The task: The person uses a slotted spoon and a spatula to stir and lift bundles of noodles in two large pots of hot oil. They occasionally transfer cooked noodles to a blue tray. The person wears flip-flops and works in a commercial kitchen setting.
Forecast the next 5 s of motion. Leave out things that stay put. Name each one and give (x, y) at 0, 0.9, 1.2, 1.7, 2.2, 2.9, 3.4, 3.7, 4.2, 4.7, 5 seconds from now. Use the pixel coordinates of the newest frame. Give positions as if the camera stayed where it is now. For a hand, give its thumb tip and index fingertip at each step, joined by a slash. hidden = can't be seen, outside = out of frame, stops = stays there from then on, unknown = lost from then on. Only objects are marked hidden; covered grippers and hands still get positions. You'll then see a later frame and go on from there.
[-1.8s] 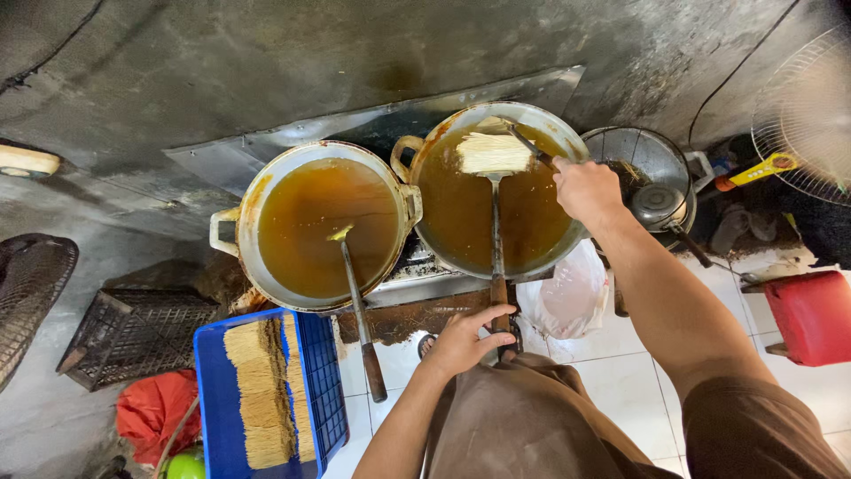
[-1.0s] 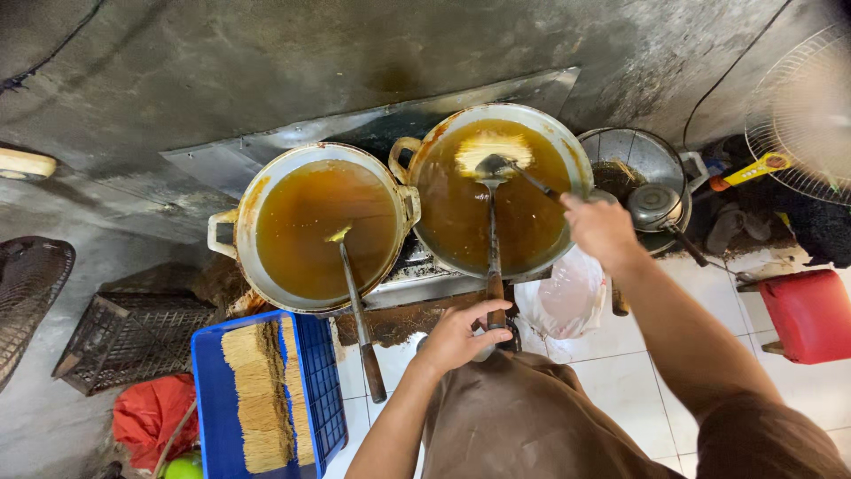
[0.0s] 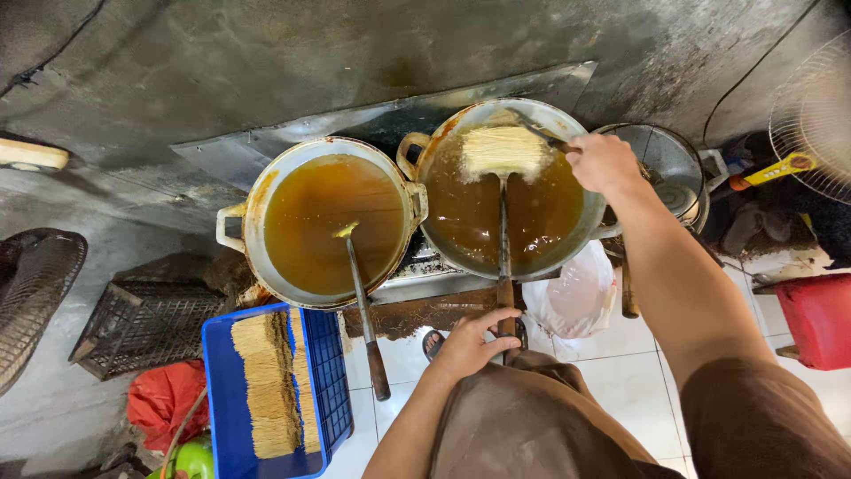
small metal spatula with wooden handle: (560, 144) (561, 171) (558, 186) (548, 204) (559, 135) (562, 142) (545, 192) (554, 182) (538, 142) (567, 151) (554, 193)
right hand: (570, 158)/(570, 145) (598, 182)/(600, 174) (589, 203)/(587, 194) (569, 237)/(568, 220) (584, 161)/(585, 146) (598, 168)/(595, 155) (570, 224)/(569, 210) (589, 214)/(586, 200) (561, 156)/(560, 147) (605, 182)/(604, 165) (580, 219)/(576, 205)

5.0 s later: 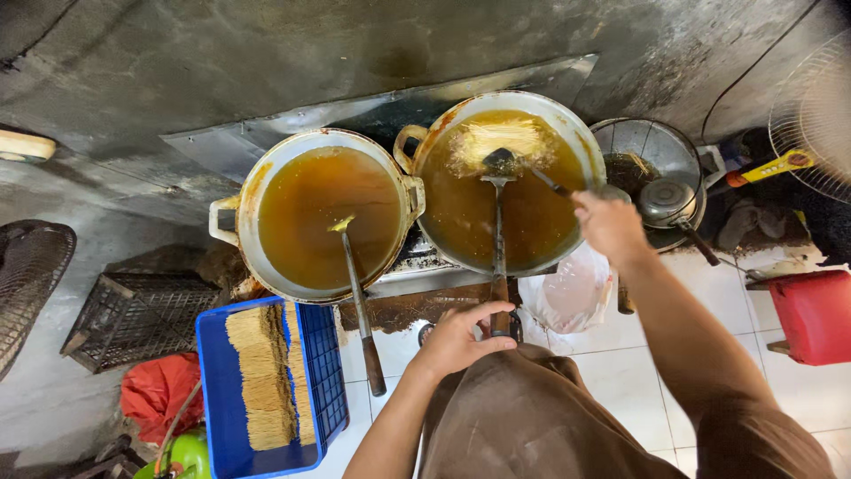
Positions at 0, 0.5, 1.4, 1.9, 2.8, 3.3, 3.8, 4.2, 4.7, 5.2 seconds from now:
small metal spatula with wooden handle: (551, 184) (550, 135) (554, 170) (548, 171) (548, 153) (546, 125) (557, 132) (549, 155) (550, 167) (546, 147)
left hand: (513, 347)/(512, 307) (515, 338)/(512, 300) (508, 340)/(505, 302) (507, 342)/(505, 303) (504, 343)/(502, 308) (497, 346)/(494, 312) (493, 343)/(490, 309) (497, 341)/(493, 307) stops
right hand: (576, 211)/(573, 197) (583, 167)/(580, 152) (596, 193)/(588, 185) (586, 202)/(583, 187) (577, 174)/(575, 162) (573, 156)/(574, 140) (591, 147)/(588, 134) (574, 169)/(573, 159) (575, 181)/(574, 172) (565, 162)/(566, 152)

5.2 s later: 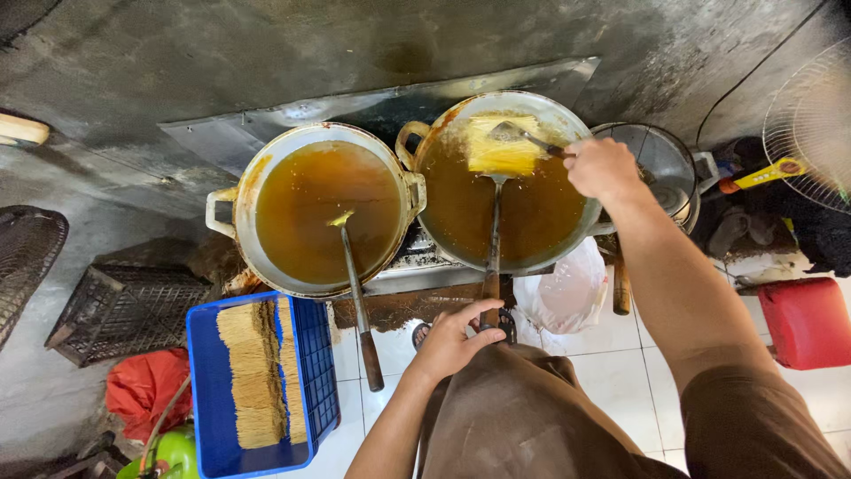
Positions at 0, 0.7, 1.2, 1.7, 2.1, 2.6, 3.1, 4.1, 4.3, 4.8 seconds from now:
small metal spatula with wooden handle: (548, 148) (551, 161) (550, 129) (549, 149) (555, 133) (557, 121) (611, 142) (606, 166) (609, 153) (525, 137)
left hand: (504, 337)/(500, 303) (500, 327)/(497, 295) (499, 330)/(496, 299) (500, 334)/(496, 303) (496, 335)/(492, 305) (492, 337)/(489, 308) (485, 335)/(483, 308) stops
right hand: (567, 162)/(567, 153) (579, 177)/(578, 166) (581, 155)/(580, 144) (575, 162)/(576, 155) (581, 145)/(578, 137) (582, 142)/(581, 134) (656, 168)/(663, 151) (656, 183)/(658, 166) (656, 171)/(659, 153) (568, 151)/(565, 143)

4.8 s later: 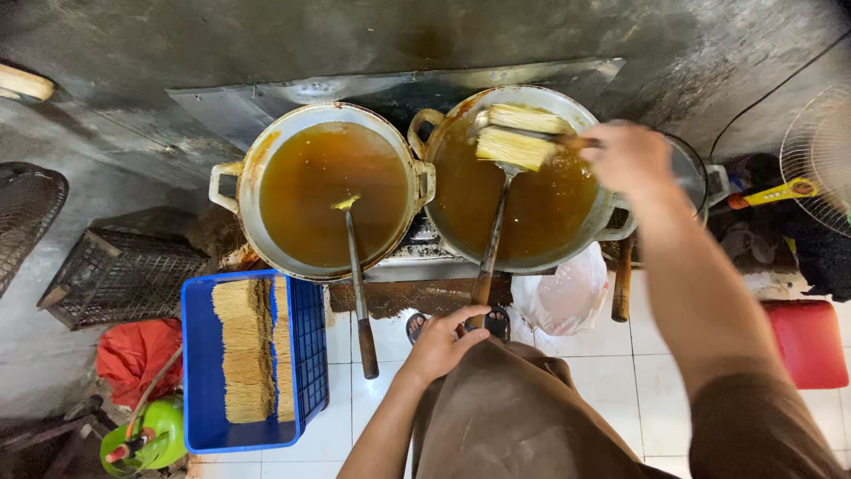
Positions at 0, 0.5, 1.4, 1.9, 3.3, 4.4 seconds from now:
small metal spatula with wooden handle: (545, 136) (558, 143) (559, 176) (570, 155) (578, 121) (584, 131)
right hand: (588, 153)/(585, 145) (603, 174)/(605, 162) (588, 202)/(586, 192) (601, 181)/(598, 172) (601, 141)/(599, 135) (609, 144)/(606, 141)

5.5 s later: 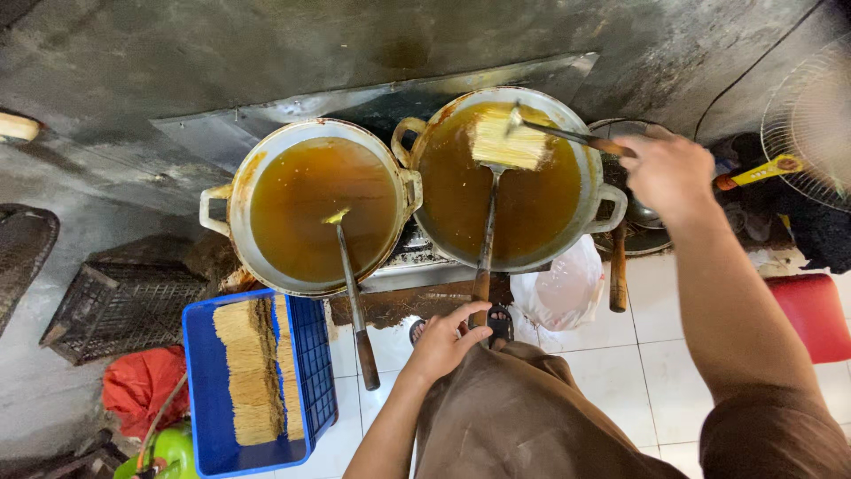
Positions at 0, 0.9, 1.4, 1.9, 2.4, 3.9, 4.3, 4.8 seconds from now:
small metal spatula with wooden handle: (574, 137) (601, 140) (554, 159) (552, 157) (555, 165) (556, 154) (558, 135) (556, 136)
right hand: (625, 159)/(618, 142) (653, 161)/(650, 149) (590, 176)/(585, 169) (587, 182)/(584, 175) (581, 179)/(578, 174) (589, 166)/(583, 160) (595, 145)/(589, 143) (589, 146)/(583, 143)

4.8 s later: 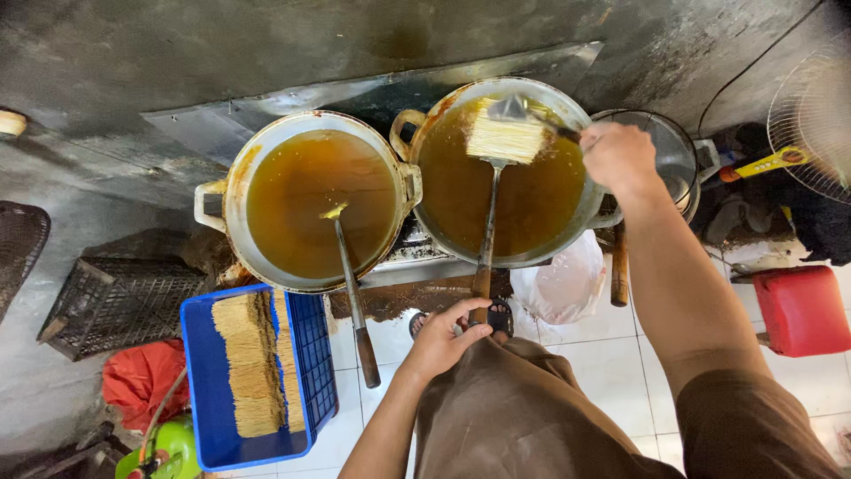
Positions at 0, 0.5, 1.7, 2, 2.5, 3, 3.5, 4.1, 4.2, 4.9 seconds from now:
small metal spatula with wooden handle: (556, 128) (565, 117) (627, 145) (614, 143) (607, 189) (574, 222) (551, 230) stops
long slotted spatula with wooden handle: (488, 232) (486, 232) (500, 230) (500, 231) (504, 238) (502, 239) (494, 241) stops
bundle of pale yellow noodles: (505, 136) (506, 134) (523, 129) (524, 126) (532, 132) (529, 121) (525, 133) stops
round wire strainer with wooden handle: (666, 164) (666, 164) (666, 164) (666, 164) (666, 164) (666, 164) (666, 164) (707, 158) (711, 149) (642, 108)
left hand: (490, 331)/(488, 303) (484, 333)/(483, 307) (488, 328)/(487, 303) (483, 327)/(480, 306) (482, 331)/(471, 300) (482, 337)/(455, 301) (627, 349)/(592, 304) (669, 327)/(635, 288) (663, 326)/(630, 286) (699, 442)/(735, 377)
right hand: (590, 137)/(584, 135) (587, 130)/(592, 124) (667, 172)/(662, 150) (652, 163)/(647, 148) (640, 217)/(639, 202) (603, 261)/(615, 251) (617, 273)/(641, 267) (661, 278)/(659, 277) (671, 286)/(668, 284) (636, 270)/(631, 264)

